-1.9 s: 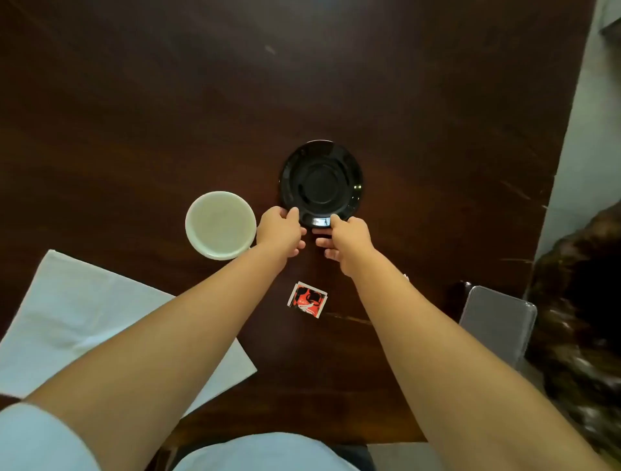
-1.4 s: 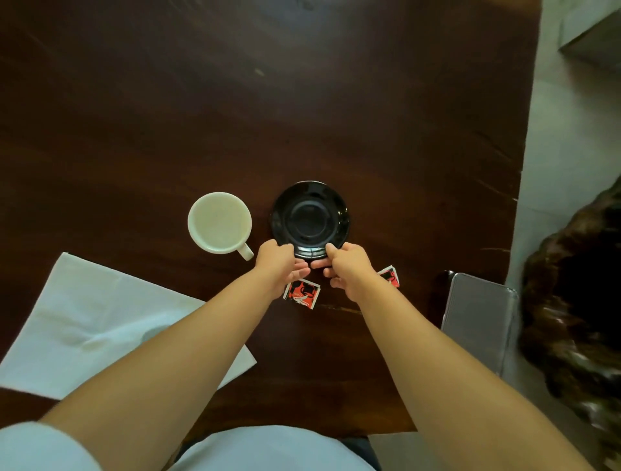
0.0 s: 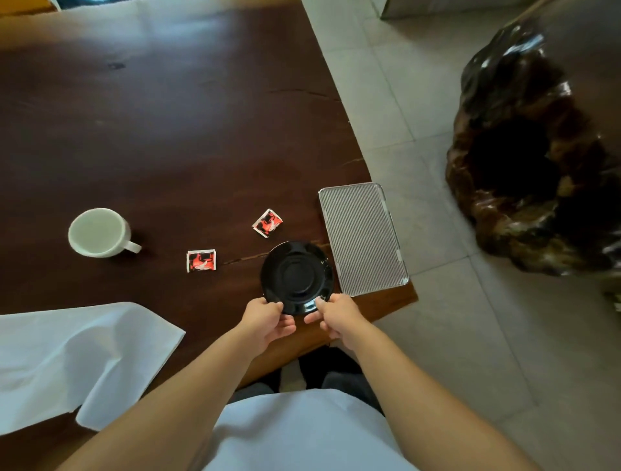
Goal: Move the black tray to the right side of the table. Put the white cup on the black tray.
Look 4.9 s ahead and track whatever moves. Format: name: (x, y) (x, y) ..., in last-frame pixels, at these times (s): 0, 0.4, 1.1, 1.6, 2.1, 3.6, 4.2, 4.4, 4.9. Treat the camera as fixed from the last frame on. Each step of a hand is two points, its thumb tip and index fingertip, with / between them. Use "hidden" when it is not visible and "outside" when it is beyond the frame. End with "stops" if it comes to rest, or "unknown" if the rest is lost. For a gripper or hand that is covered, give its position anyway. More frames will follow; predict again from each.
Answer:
black round saucer tray: (296, 277) (299, 274) (297, 257) (300, 250) stops
white cup: (100, 233) (100, 233) (100, 233) (100, 233) (100, 233) (100, 233) (116, 246) (130, 246) (239, 248)
left hand: (280, 306)/(268, 301) (287, 300)/(272, 299) (290, 284)/(291, 286) (294, 286)/(291, 289) (227, 271)/(227, 277) (118, 261)/(75, 243) (133, 262)/(93, 238) (146, 258)/(113, 232) (244, 269)/(230, 229)
right hand: (318, 299)/(325, 299) (322, 293)/(322, 299) (325, 284)/(319, 284) (325, 279)/(321, 279) (280, 269)/(279, 273) (129, 243)/(114, 200) (123, 271)/(128, 223) (137, 271)/(151, 222) (233, 271)/(260, 228)

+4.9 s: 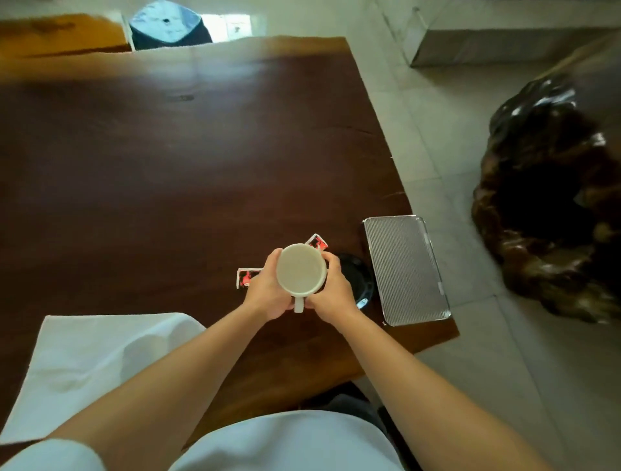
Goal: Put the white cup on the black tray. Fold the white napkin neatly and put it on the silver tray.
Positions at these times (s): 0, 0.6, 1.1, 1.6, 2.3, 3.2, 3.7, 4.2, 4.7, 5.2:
white cup: (301, 270) (324, 305) (343, 295) (354, 279) stops
white cloth napkin: (97, 364) (97, 364) (97, 364) (97, 364) (97, 364) (97, 364) (97, 364) (97, 364) (127, 364) (93, 340)
left hand: (304, 291)/(293, 251) (320, 325)/(310, 280) (344, 314)/(335, 277) (350, 300)/(339, 262) (338, 301)/(327, 264) (292, 342)/(294, 342) (262, 407)/(262, 405) (169, 449)/(156, 431) (168, 409)/(161, 403) (146, 295)/(144, 286)
right hand: (294, 291)/(319, 252) (318, 325)/(341, 289) (340, 316)/(360, 280) (352, 292)/(371, 265) (363, 295)/(377, 263) (342, 320)/(342, 323) (300, 373)/(302, 376) (227, 390)/(221, 366) (204, 375)/(218, 336) (151, 303)/(149, 294)

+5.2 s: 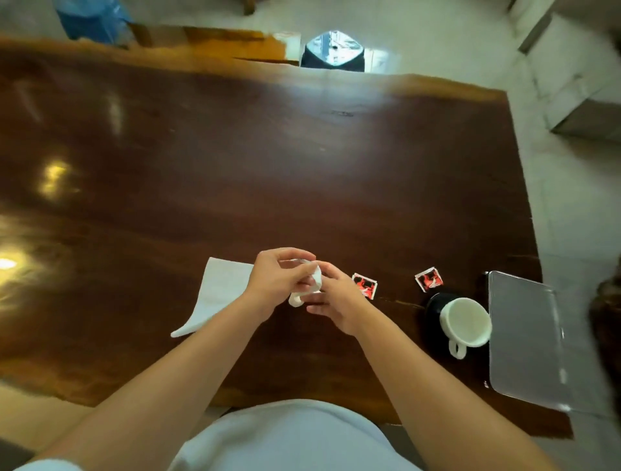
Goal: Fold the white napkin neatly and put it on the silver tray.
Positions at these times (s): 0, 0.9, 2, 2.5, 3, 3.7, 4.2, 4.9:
white cloth napkin: (238, 286) (301, 249) (310, 186) (339, 50) (308, 198) (304, 238) (305, 238) (309, 236)
left hand: (314, 266)/(314, 258) (331, 203)/(323, 173) (277, 116)/(267, 108) outside (199, 227)/(224, 226) (224, 225)/(221, 231) (233, 197)/(235, 205) (237, 194)/(229, 202)
right hand: (306, 274)/(302, 266) (329, 200)/(310, 212) (405, 141)/(389, 144) outside (409, 236)/(397, 240) (379, 234)/(377, 233) (377, 205)/(376, 206) (378, 201)/(388, 204)

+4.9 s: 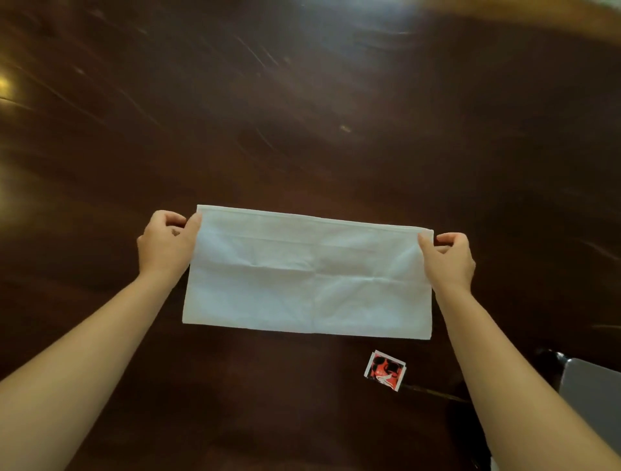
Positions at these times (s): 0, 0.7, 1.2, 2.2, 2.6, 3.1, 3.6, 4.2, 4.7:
white cloth napkin: (310, 274) (322, 290) (278, 322) (266, 328) (269, 318) (272, 308) (267, 304) (281, 318) (286, 314)
left hand: (196, 213)/(184, 222) (244, 352)/(233, 307) (252, 393)/(238, 349) (238, 347)/(215, 317) (264, 321)/(260, 283) (247, 290)/(232, 254) (209, 275)/(206, 274) (207, 376)/(224, 332) (232, 359)/(218, 352)
right hand: (423, 234)/(436, 238) (434, 330)/(442, 324) (303, 334)/(303, 332) (309, 363)/(315, 331) (260, 322)/(264, 284) (295, 285)/(308, 240) (326, 263)/(325, 266) (340, 355)/(330, 335) (333, 369)/(341, 334)

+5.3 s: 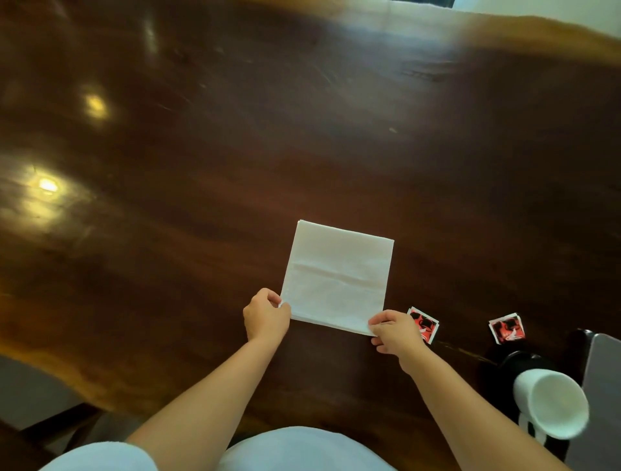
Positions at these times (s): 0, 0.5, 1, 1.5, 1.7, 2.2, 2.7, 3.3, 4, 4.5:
white cloth napkin: (338, 277) (334, 288) (345, 251) (341, 242) (340, 242) (343, 243) (342, 243) (337, 228) (337, 222) (343, 220)
left hand: (283, 303)/(280, 302) (288, 300)/(282, 305) (302, 217)/(284, 211) (336, 264)/(338, 230) (336, 259)/(330, 228) (327, 238)/(318, 218) (323, 234)/(319, 219) (304, 219)/(301, 229) (333, 239)/(324, 214) (333, 244)/(314, 212)
right hand: (374, 327)/(369, 324) (372, 341)/(361, 337) (398, 259)/(389, 265) (332, 266)/(339, 238) (334, 274)/(342, 246) (368, 241)/(374, 229) (369, 229)/(366, 217) (367, 196)/(366, 200) (354, 208)/(360, 189) (358, 201)/(362, 177)

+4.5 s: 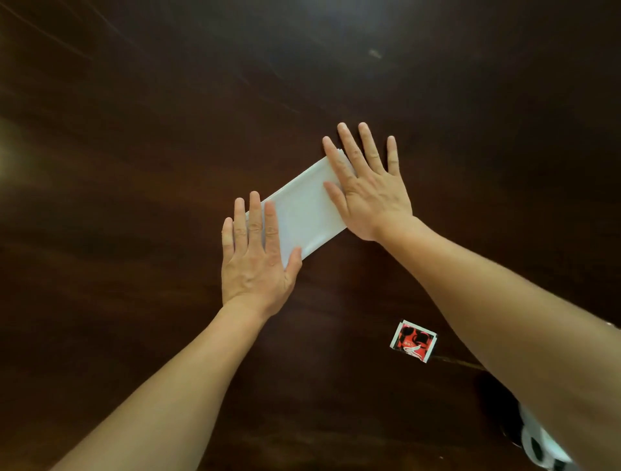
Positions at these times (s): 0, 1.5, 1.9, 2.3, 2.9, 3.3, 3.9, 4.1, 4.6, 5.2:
white cloth napkin: (306, 210) (310, 307) (315, 307) (318, 312) (316, 311) (314, 330) outside outside outside outside
left hand: (294, 246)/(262, 200) (293, 291)/(280, 269) (298, 266)/(288, 275) (309, 280)/(303, 294) (302, 290)/(293, 284) (301, 298)/(303, 293) outside/(395, 454) outside outside outside
right hand: (326, 180)/(330, 139) (315, 336)/(317, 302) (345, 283)/(347, 296) (341, 313)/(333, 298) (333, 302)/(337, 289) (344, 306)/(335, 299) outside/(391, 443) outside outside outside

